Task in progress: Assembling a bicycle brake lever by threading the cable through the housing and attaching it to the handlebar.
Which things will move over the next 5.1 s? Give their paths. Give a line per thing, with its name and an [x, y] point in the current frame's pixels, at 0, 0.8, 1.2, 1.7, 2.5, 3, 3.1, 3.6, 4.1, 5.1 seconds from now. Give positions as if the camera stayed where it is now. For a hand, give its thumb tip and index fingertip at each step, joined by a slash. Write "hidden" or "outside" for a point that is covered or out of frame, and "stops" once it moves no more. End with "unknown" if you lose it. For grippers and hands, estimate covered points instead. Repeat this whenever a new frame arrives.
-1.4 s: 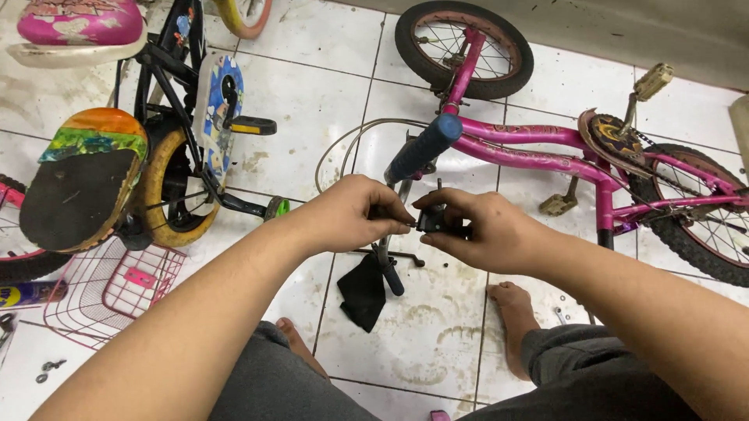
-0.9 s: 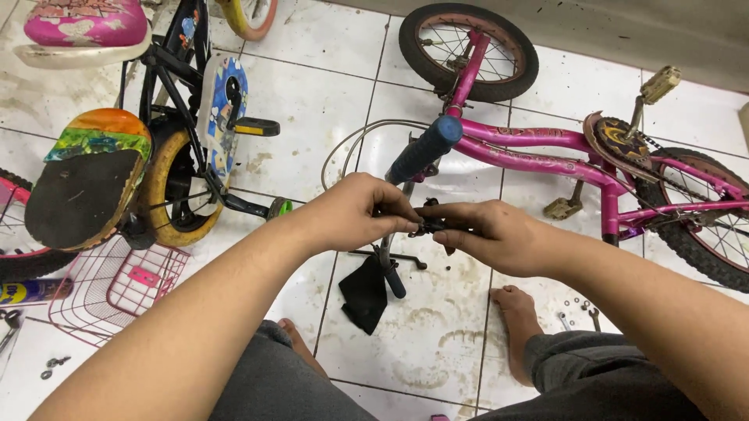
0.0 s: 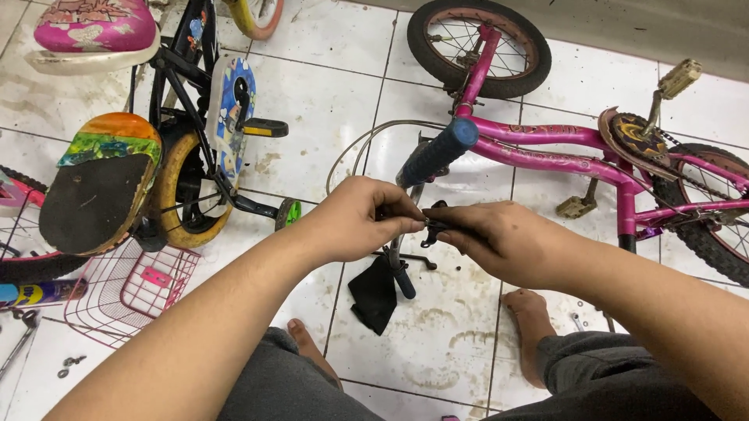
black brake lever: [434, 225] [437, 231] [440, 229] [442, 228] [457, 226] [467, 220] [467, 226] [459, 240] [453, 236] [449, 236]
thin grey brake cable: [355, 141] [355, 140] [352, 136] [353, 137] [360, 141] [361, 151] [364, 155] [369, 162] [372, 159] [378, 166]
left hand: [417, 227]/[421, 222] [421, 242]/[430, 222] [425, 230]/[430, 220] [421, 227]/[433, 205] [424, 235]/[434, 228] [437, 235]/[441, 239] [439, 240]/[441, 246] [436, 257]/[437, 273] [430, 253]/[435, 267] [428, 250]/[432, 270]
right hand: [437, 233]/[423, 218] [444, 244]/[426, 225] [456, 236]/[433, 217] [453, 240]/[438, 214] [463, 267]/[456, 195] [477, 261]/[452, 180] [476, 267]/[453, 186] [467, 281]/[445, 200] [460, 274]/[445, 195] [450, 269]/[439, 195]

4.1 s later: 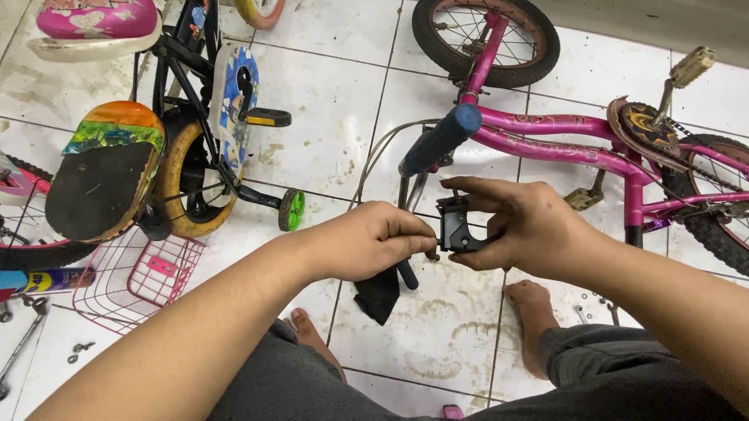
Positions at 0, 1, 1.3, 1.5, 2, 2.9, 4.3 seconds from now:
black brake lever: [455, 227] [450, 227] [448, 212] [447, 218] [445, 221] [418, 208] [400, 254]
thin grey brake cable: [373, 149] [379, 156] [370, 152] [361, 147] [353, 145] [345, 155] [336, 152]
left hand: [431, 244]/[436, 258] [429, 240]/[433, 261] [425, 225]/[430, 246] [425, 230]/[426, 249] [424, 234]/[430, 239] [428, 195]/[402, 222] [396, 242]/[383, 246]
right hand: [461, 265]/[447, 186] [451, 260]/[441, 185] [459, 233]/[440, 166] [460, 232]/[442, 175] [457, 230]/[438, 180] [436, 229]/[433, 217] [390, 269]/[392, 251]

